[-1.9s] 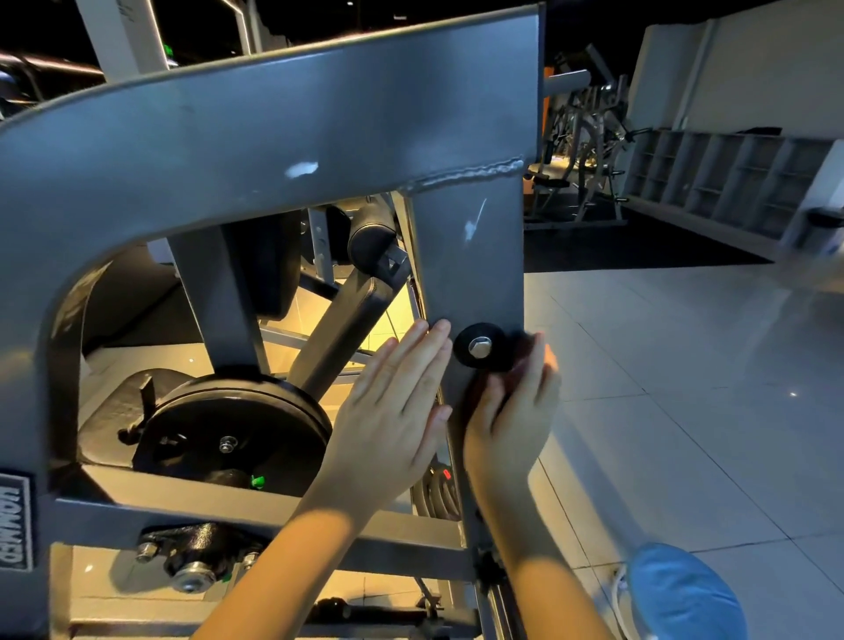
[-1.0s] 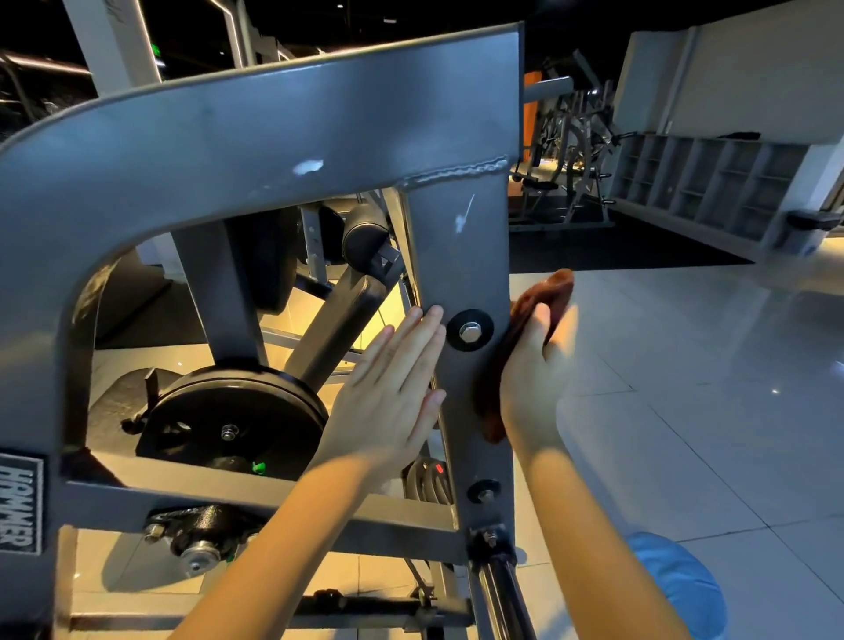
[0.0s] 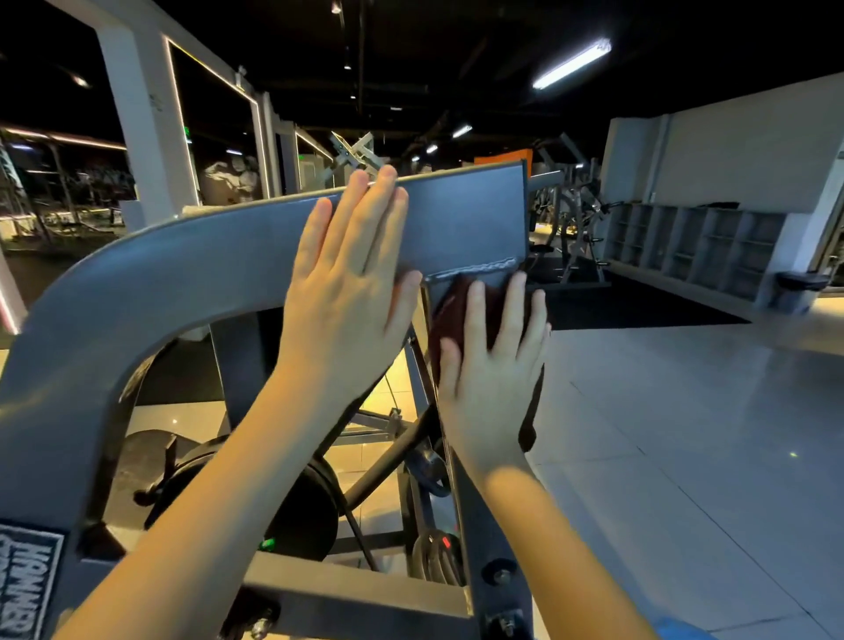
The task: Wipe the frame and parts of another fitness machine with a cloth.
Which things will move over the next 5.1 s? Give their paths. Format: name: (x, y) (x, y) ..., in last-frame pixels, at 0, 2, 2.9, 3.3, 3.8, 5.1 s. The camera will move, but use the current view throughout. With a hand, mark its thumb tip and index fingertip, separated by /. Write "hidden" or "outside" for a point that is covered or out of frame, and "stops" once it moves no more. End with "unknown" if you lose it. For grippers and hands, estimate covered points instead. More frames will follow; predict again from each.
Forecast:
dark reddish-brown cloth: (481, 337) (488, 307) (490, 215) (480, 227) (457, 210) (364, 251)
left hand: (407, 257)/(387, 181) (377, 223)/(357, 175) (374, 223)/(358, 178) (347, 228)/(335, 174) (249, 258)/(246, 205) (206, 268)/(208, 213)
right hand: (453, 328)/(480, 281) (475, 278)/(515, 235) (451, 182)/(484, 137) (434, 217)/(436, 169) (419, 165)/(450, 116) (333, 238)/(358, 183)

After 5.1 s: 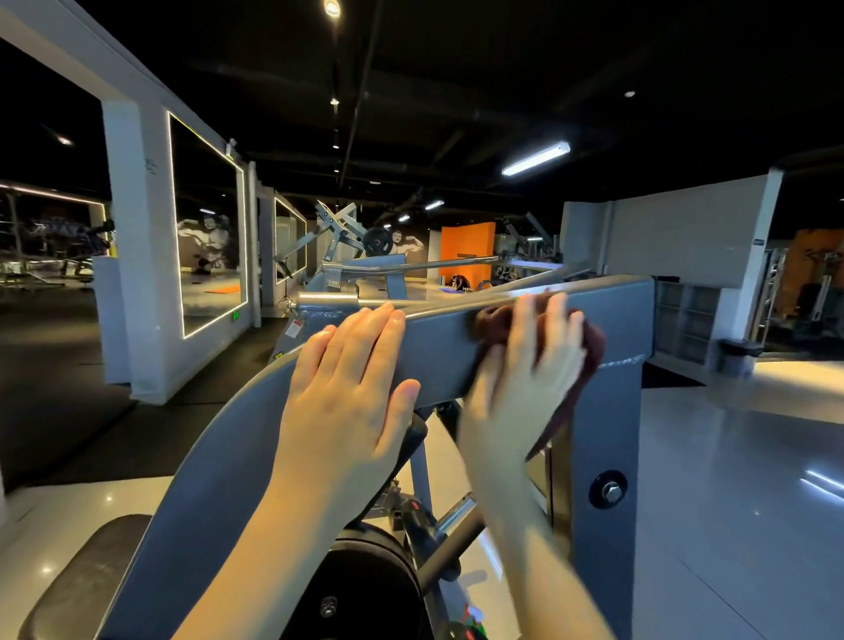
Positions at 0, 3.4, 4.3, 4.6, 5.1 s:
dark reddish-brown cloth: (534, 350) (331, 392) (310, 415) (223, 524) (241, 513)
left hand: (409, 367)/(391, 313) (179, 490)/(188, 424) (134, 594)/(137, 518) outside/(119, 558) outside/(101, 589)
right hand: (501, 337)/(529, 292) (292, 381)/(302, 336) (271, 393)/(282, 348) (186, 529)/(160, 487) (205, 503)/(195, 456)

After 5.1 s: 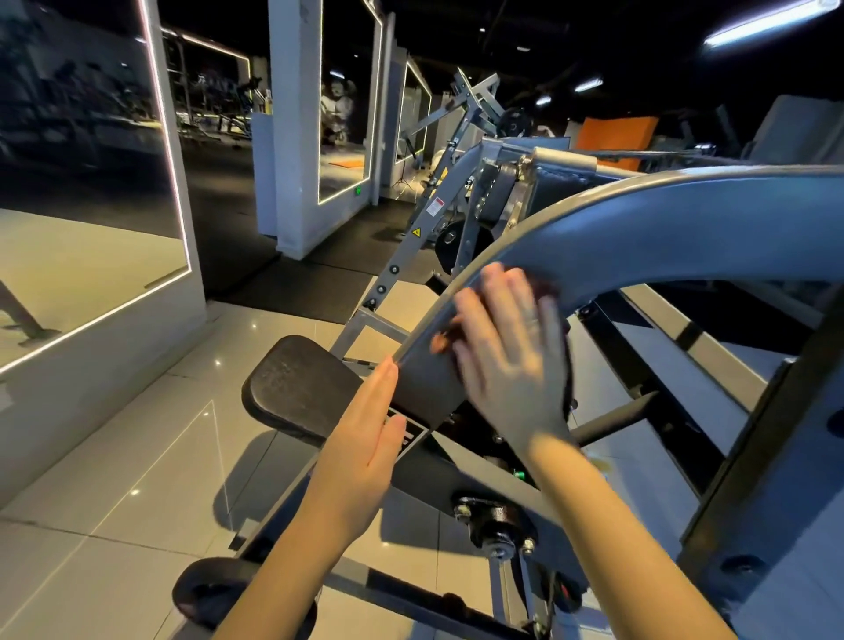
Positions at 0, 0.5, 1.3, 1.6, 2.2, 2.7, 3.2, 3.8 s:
dark reddish-brown cloth: (501, 337) (541, 298) (482, 336) (429, 388) (448, 332) (421, 352) (388, 393) (418, 363)
left hand: (408, 410)/(401, 361) (408, 413)/(398, 361) (395, 429)/(381, 382) (391, 440)/(371, 387) (387, 438)/(367, 390) (391, 442)/(367, 397) (354, 462)/(341, 428) (317, 472)/(325, 435)
right hand: (466, 322)/(473, 280) (510, 282)/(539, 243) (450, 324)/(456, 281) (402, 400)/(399, 355) (412, 321)/(420, 281) (385, 340)/(391, 306) (355, 385)/(356, 356) (393, 359)/(391, 330)

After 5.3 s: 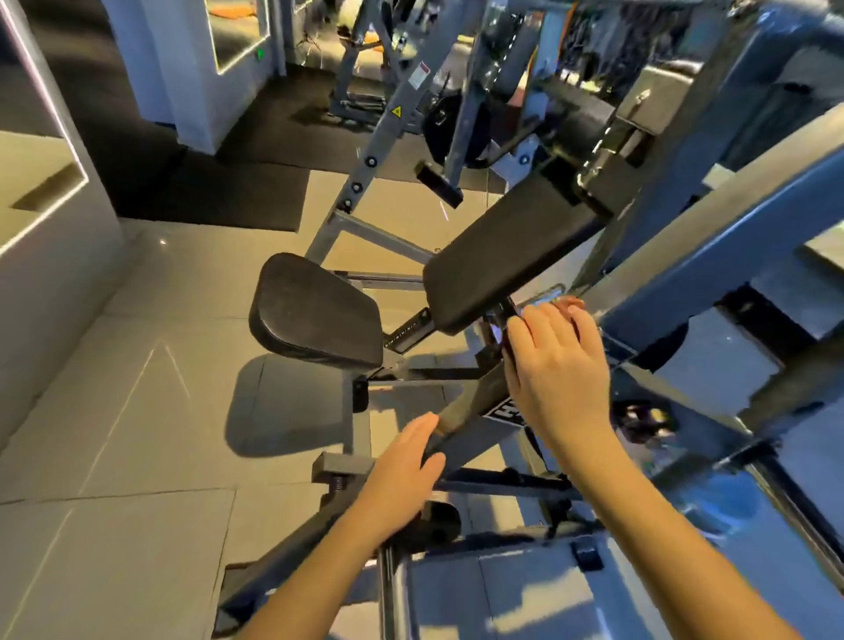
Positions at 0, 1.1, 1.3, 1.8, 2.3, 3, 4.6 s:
dark reddish-brown cloth: (543, 337) (465, 406) (466, 404) (443, 430) (436, 429) (444, 427) (521, 377)
left hand: (442, 449)/(436, 407) (396, 430)/(414, 420) (403, 426)/(421, 427) (406, 433)/(422, 441) (384, 438)/(402, 450) (394, 435)/(411, 459) (435, 422)/(454, 404)
right hand: (525, 333)/(525, 330) (460, 407)/(462, 382) (461, 416)/(462, 389) (429, 465)/(433, 424) (422, 443)/(424, 425) (425, 449)/(427, 426) (499, 376)/(502, 351)

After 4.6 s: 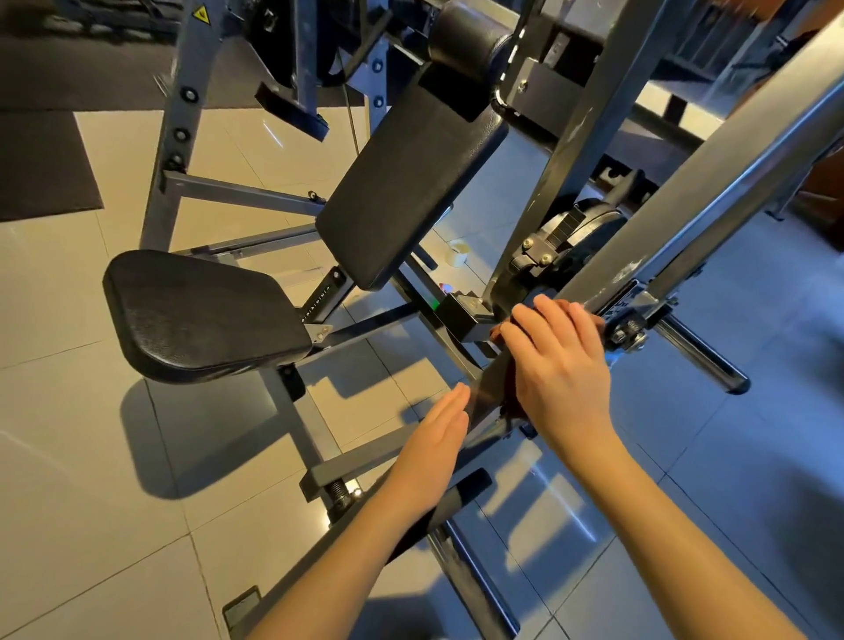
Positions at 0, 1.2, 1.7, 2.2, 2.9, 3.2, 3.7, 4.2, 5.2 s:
dark reddish-brown cloth: (543, 340) (543, 338) (599, 283) (625, 254) (617, 266) (599, 287) (646, 247) (716, 160) outside
left hand: (463, 411)/(469, 384) (491, 399)/(488, 360) unknown
right hand: (518, 346)/(515, 320) (533, 315)/(532, 296) (581, 260)/(579, 233) (595, 250)/(608, 201) (600, 249)/(604, 215) (571, 283)/(560, 261) (620, 240)/(608, 223) (687, 151)/(678, 135) outside

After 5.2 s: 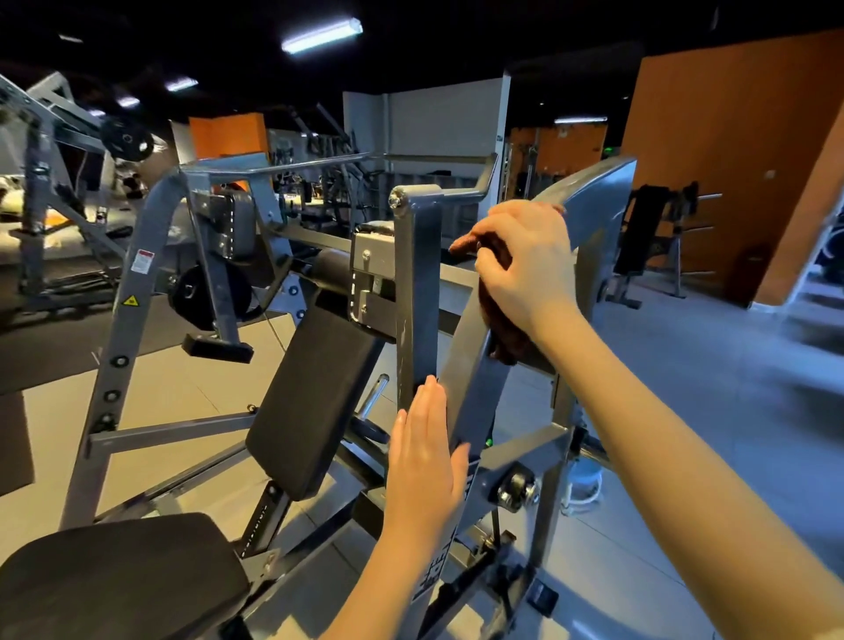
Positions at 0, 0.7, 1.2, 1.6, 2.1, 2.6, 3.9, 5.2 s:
dark reddish-brown cloth: (501, 277) (527, 249) (529, 240) (538, 233) (547, 225) (540, 241) (553, 232) (571, 211)
left hand: (466, 444)/(441, 380) (496, 344)/(472, 289) (498, 342)/(468, 293) (510, 288)/(493, 230) (522, 273)/(502, 233) (522, 273)/(506, 236) (528, 271)/(506, 245) (540, 242)/(525, 206)
right hand: (480, 241)/(476, 235) (510, 199)/(498, 199) (521, 192)/(508, 192) (529, 187)/(514, 187) (549, 169)/(535, 175) (527, 195)/(515, 196) (528, 180)/(522, 180) (581, 156)/(557, 168)

